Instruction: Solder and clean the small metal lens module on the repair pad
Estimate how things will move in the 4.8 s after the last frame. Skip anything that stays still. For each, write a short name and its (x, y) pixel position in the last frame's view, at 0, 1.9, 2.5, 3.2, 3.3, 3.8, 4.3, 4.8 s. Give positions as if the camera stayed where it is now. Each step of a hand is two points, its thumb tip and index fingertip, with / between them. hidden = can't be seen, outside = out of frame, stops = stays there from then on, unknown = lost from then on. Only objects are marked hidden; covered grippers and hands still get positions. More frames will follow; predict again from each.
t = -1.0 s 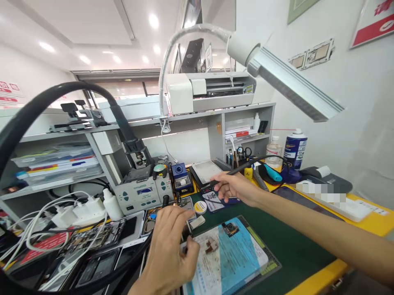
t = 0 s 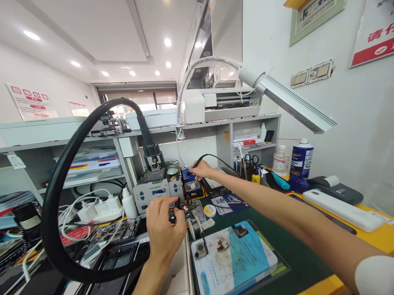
black soldering iron: (195, 167) (200, 184) hidden hidden hidden hidden hidden hidden
solder wire spool: (195, 226) (195, 226) (197, 227) (197, 224) (197, 224) (193, 208) (204, 223) (201, 222)
left hand: (182, 203)/(177, 200) (187, 222)/(187, 216) (194, 235)/(190, 220) (195, 232)/(191, 223) (194, 231)/(191, 222) (193, 214)/(188, 206) (202, 230)/(201, 218) (199, 230)/(198, 217)
right hand: (187, 172)/(188, 171) (193, 188)/(194, 187) (210, 250)/(213, 248) (213, 236)/(212, 241) (211, 237)/(212, 241) (216, 239)/(213, 245) (207, 217)/(209, 220) (205, 211)/(207, 217)

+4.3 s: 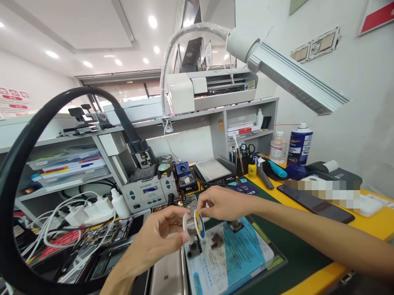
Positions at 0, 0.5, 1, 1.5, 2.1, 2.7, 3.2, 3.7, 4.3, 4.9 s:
left hand: (191, 233)/(192, 218) (191, 230)/(190, 216) (187, 228)/(191, 221) (186, 230)/(188, 223) (186, 230)/(190, 224) (184, 229)/(186, 216) (186, 219)/(182, 225) (216, 250)/(220, 238) (217, 240)/(212, 242) (209, 250)/(214, 242)
right hand: (199, 215)/(201, 219) (196, 210)/(199, 215) (194, 216)/(198, 222) (200, 213)/(202, 217) (222, 212)/(227, 215) (227, 210)/(232, 216) (231, 209)/(232, 211) (235, 212)/(234, 214) (236, 211)/(235, 214) (237, 214)/(236, 216)

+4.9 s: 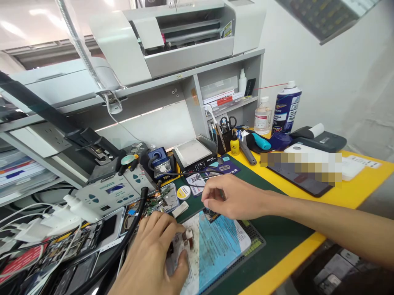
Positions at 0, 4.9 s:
right hand: (211, 206)/(209, 208) (209, 155)/(208, 159)

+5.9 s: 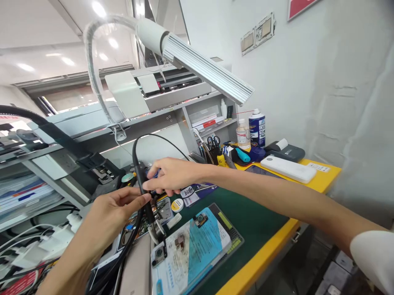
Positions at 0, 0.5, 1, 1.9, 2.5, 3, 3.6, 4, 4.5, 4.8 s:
black soldering iron: (144, 193) (134, 194) (139, 195) (146, 198) (149, 194) (150, 194) stops
thin metal blade: hidden (202, 183) (202, 183) (197, 169) (178, 222) (177, 226) stops
left hand: (154, 195)/(149, 196) (142, 195)/(139, 201) unknown
right hand: (144, 189)/(157, 191) (211, 190)/(210, 187) (210, 195)/(214, 194) (198, 171)/(203, 171) (183, 220)/(182, 223) (185, 225)/(181, 227) stops

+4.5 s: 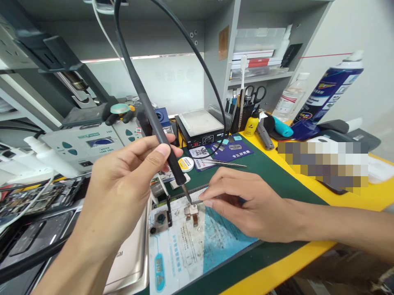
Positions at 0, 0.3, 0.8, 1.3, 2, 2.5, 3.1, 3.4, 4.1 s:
black soldering iron: (161, 137) (161, 137) (159, 137) (164, 138) (170, 140) (175, 144) (175, 144) (175, 144) (172, 142)
thin metal blade: (198, 202) (198, 202) (198, 199) (205, 191) (200, 205) (197, 207) stops
right hand: (210, 203)/(202, 203) (210, 203)/(202, 203) (211, 199)/(204, 199) (207, 190)/(210, 193) (217, 208)/(206, 209) (212, 207)/(202, 208) (211, 208)/(202, 207) (211, 207)/(202, 207) (212, 204)/(201, 207)

